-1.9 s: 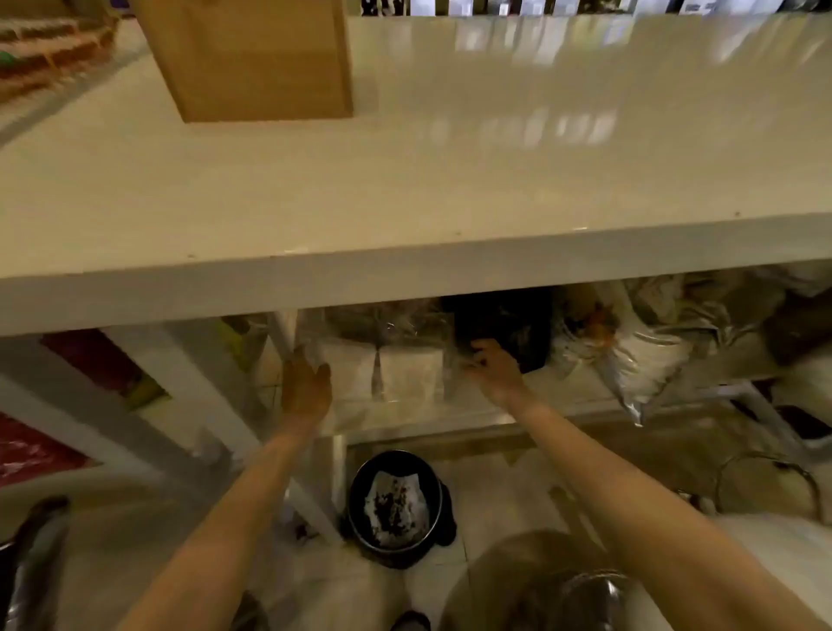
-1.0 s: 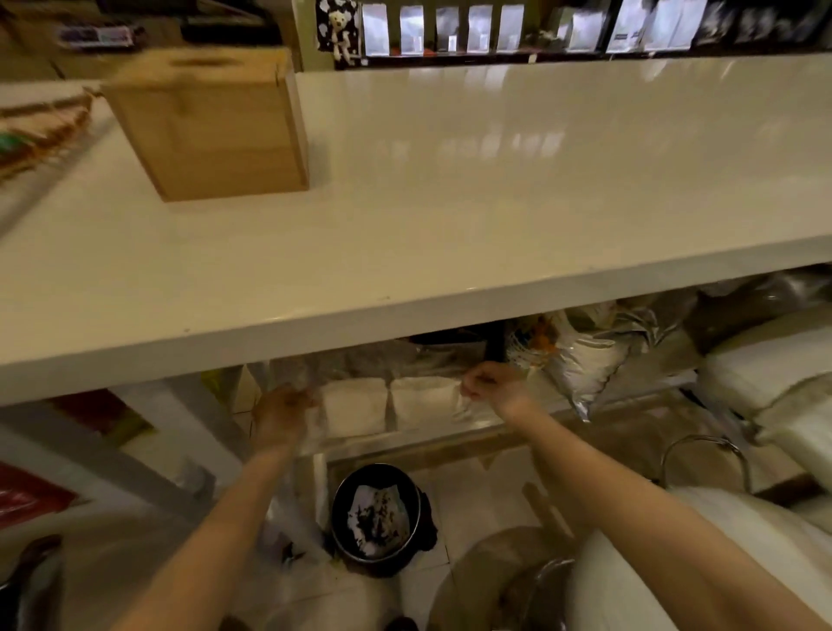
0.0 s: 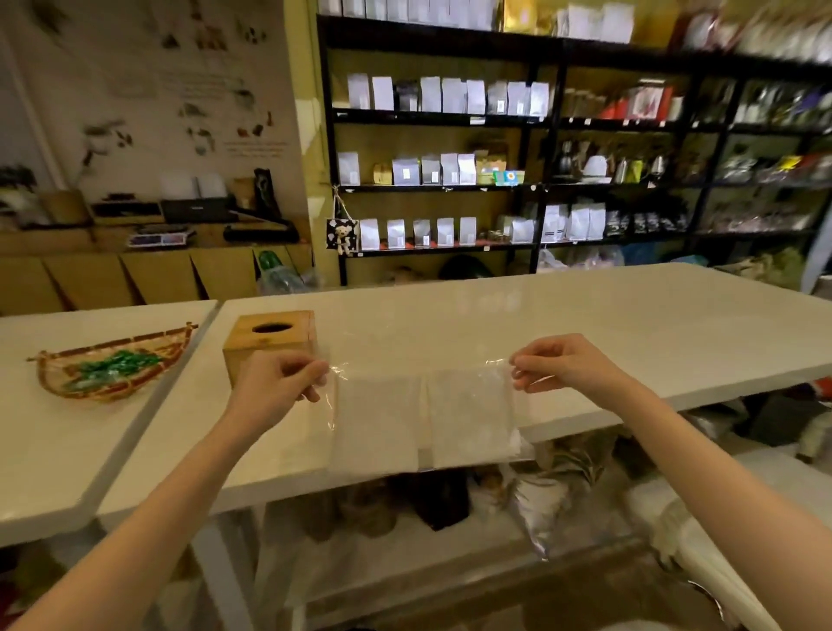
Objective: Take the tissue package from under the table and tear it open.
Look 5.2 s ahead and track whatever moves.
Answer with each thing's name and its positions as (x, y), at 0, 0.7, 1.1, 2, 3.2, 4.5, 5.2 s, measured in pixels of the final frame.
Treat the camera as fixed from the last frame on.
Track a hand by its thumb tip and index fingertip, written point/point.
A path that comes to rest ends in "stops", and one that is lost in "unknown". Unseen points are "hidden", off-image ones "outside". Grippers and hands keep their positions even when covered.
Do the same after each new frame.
clear plastic bag: (424, 397) (408, 341) (413, 346) (418, 358) (412, 346) (423, 395) (414, 399)
stack of white tissues: (377, 424) (392, 377) (389, 380) (386, 390) (389, 375) (382, 356) (380, 355)
stack of white tissues: (471, 416) (459, 370) (456, 373) (460, 380) (456, 364) (446, 356) (432, 353)
left hand: (326, 360)/(333, 370) (343, 339)/(349, 344) (344, 342)/(352, 342) (449, 314)/(460, 334) (399, 293)/(402, 326) (419, 384)/(407, 361) (408, 375)/(398, 351)
right hand: (517, 362)/(508, 363) (478, 331)/(478, 331) (469, 344)/(468, 339) (476, 344)/(475, 342) (422, 319)/(421, 319) (486, 449)/(466, 424) (440, 371)/(445, 350)

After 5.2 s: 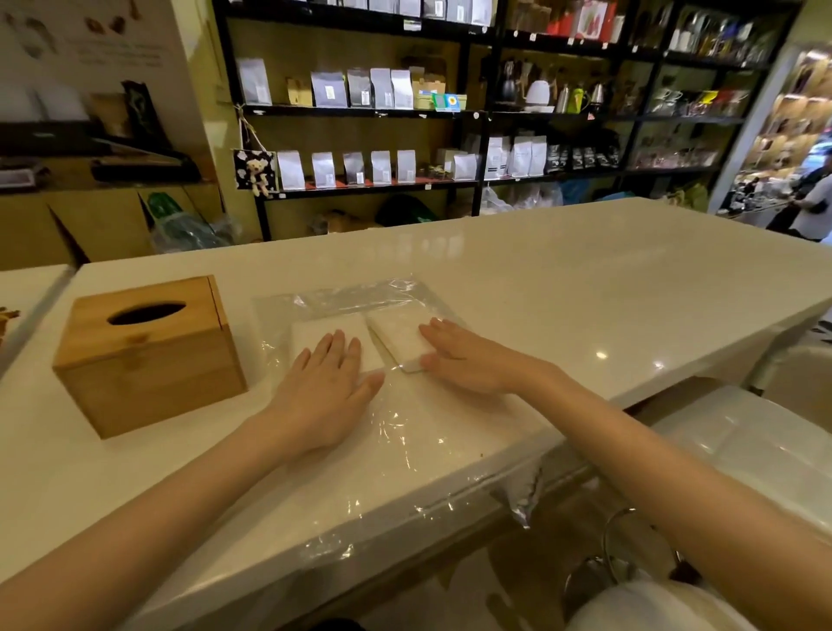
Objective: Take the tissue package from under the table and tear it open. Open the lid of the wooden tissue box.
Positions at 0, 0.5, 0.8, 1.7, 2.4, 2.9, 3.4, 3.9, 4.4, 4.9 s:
clear plastic bag: (397, 416) (381, 372) (331, 327) (331, 327) (331, 327) (331, 327) (382, 347) (402, 329) (407, 330) (379, 341)
stack of white tissues: (331, 341) (310, 320) (313, 330) (313, 330) (313, 330) (313, 330) (313, 330) (313, 330) (313, 330) (336, 341)
stack of white tissues: (407, 333) (380, 308) (375, 297) stops
wooden tissue box lid with oval slot: (143, 316) (143, 316) (143, 316) (137, 305) (136, 256) stops
left hand: (378, 370)/(356, 332) (351, 334)/(333, 300) (264, 279)/(241, 225) (109, 320)/(115, 289) (82, 236)/(96, 254) (148, 212)/(87, 159) (377, 389)/(377, 380) (433, 374)/(424, 353) (419, 338)/(429, 320) (303, 302)/(291, 301)
right hand: (421, 357)/(421, 324) (385, 333)/(393, 318) (277, 315)/(280, 246) (159, 320)/(176, 282) (163, 263)/(173, 264) (243, 259)/(272, 260) (305, 334)/(337, 293) (362, 288)/(364, 271) (431, 366)/(401, 358) (339, 370)/(324, 325)

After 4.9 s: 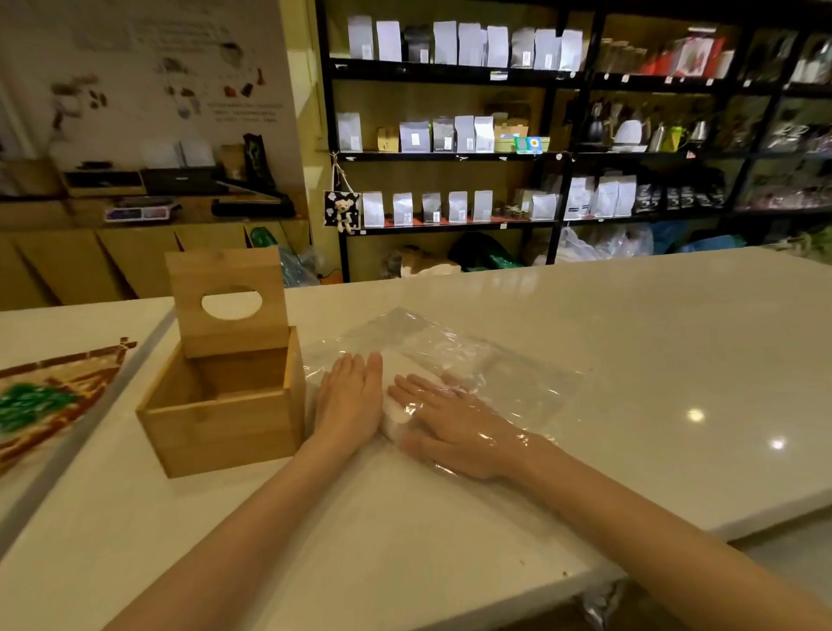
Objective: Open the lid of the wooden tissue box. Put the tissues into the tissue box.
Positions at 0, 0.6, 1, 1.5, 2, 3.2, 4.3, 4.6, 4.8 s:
stack of white tissues: (403, 397) (484, 444) (566, 503) (616, 415) (409, 351) (221, 366) (234, 389) (235, 398) (240, 398)
left hand: (374, 358)/(363, 352) (378, 384)/(360, 371) (392, 384)/(361, 365) (394, 380)/(381, 351) (331, 312)/(390, 400) (182, 349)/(201, 332) (202, 352)/(199, 357) (210, 372)/(196, 386) (209, 375)/(195, 384)
right hand: (404, 436)/(393, 383) (522, 492)/(489, 444) (602, 605)/(573, 516) (673, 430)/(658, 406) (429, 339)/(419, 333) (256, 312)/(251, 331) (264, 342)/(269, 350) (280, 361)/(283, 365) (286, 355)/(284, 354)

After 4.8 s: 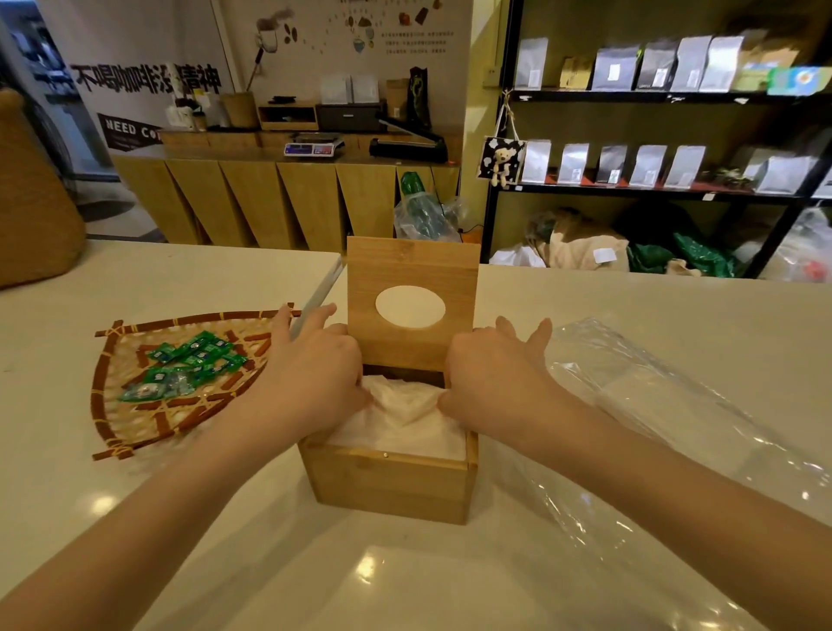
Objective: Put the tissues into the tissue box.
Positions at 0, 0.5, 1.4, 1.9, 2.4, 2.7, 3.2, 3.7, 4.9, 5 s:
clear plastic bag: (643, 475) (643, 475) (643, 475) (643, 475) (614, 481) (631, 483) (617, 476) (658, 508) (622, 479) (623, 475)
stack of white tissues: (399, 419) (406, 415) (395, 407) (384, 395) stops
stack of white tissues: (663, 410) (663, 410) (663, 410) (663, 410) (663, 410) (663, 410) (663, 410) (663, 410) outside outside
left hand: (371, 386)/(355, 391) (368, 417)/(370, 380) (334, 417)/(367, 386) outside outside outside outside outside (669, 423)/(668, 394) (677, 428)/(675, 395)
right hand: (462, 384)/(465, 392) (435, 395)/(447, 387) (435, 435)/(460, 415) (749, 466)/(701, 436) outside outside outside (807, 546)/(755, 471) outside outside

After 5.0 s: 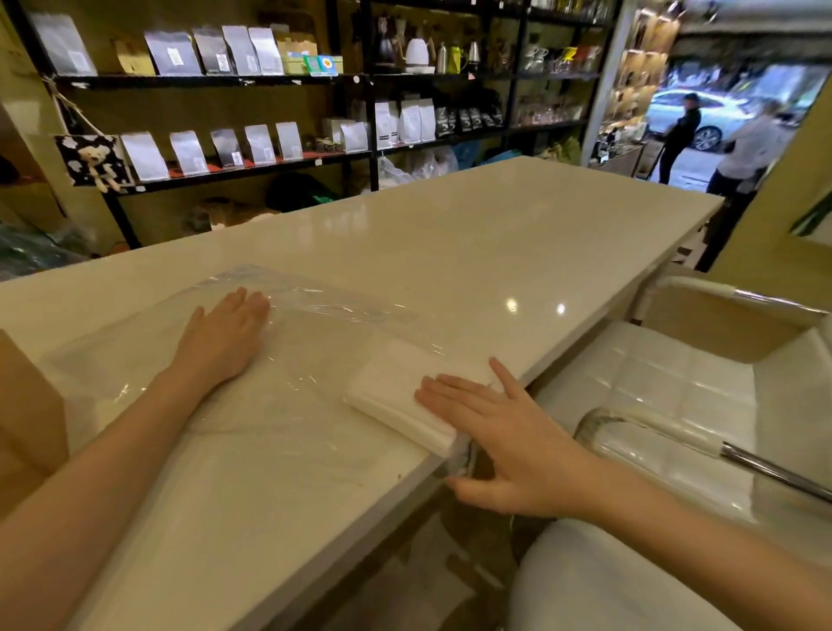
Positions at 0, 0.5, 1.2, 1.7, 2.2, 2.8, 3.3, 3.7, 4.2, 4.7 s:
stack of white tissues: (410, 394) (471, 332) (93, 221) outside outside outside outside outside outside outside
left hand: (255, 311)/(256, 293) (261, 297)/(266, 288) outside/(190, 301) outside outside outside outside outside outside outside
right hand: (436, 476)/(410, 388) (505, 332)/(499, 317) (189, 269)/(145, 236) outside outside outside outside outside outside outside

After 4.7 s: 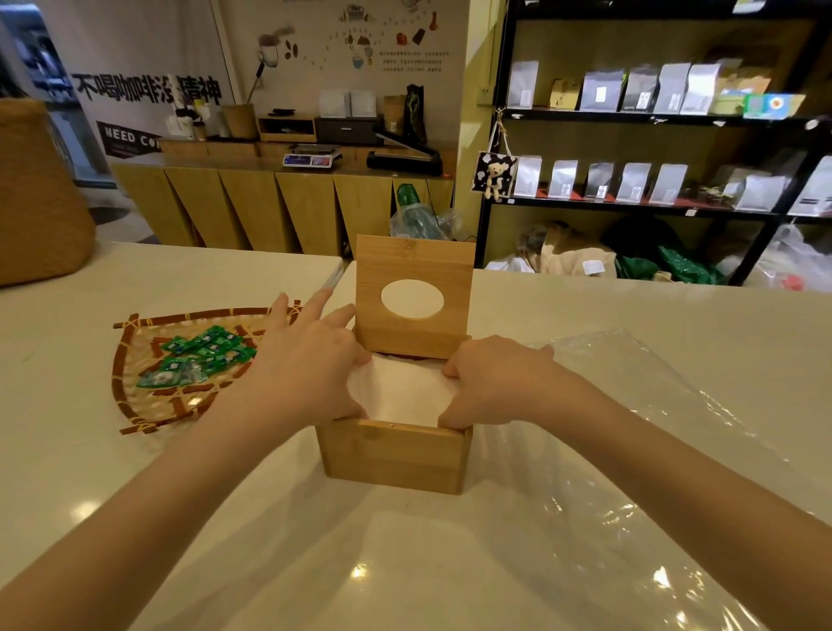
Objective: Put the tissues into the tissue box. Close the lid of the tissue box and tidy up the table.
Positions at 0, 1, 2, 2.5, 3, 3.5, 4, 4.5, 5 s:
clear plastic bag: (637, 481) (637, 481) (637, 481) (637, 481) (637, 481) (637, 481) (655, 529) (680, 528) (689, 583)
wooden tissue box lid with oval slot: (412, 298) (412, 298) (412, 298) (409, 307) (402, 376) stops
left hand: (376, 407)/(382, 345) (355, 387)/(358, 368) (381, 308)/(350, 234) (377, 294)/(366, 254) (359, 393)/(371, 354) (473, 468)/(475, 438) (619, 547)/(584, 465) (602, 470)/(576, 405) (611, 448)/(586, 394)
right hand: (442, 417)/(460, 405) (438, 403)/(432, 392) (462, 293)/(452, 284) (444, 282)/(433, 253) (448, 432)/(415, 386) (537, 408)/(525, 354) (733, 473)/(769, 456) outside outside

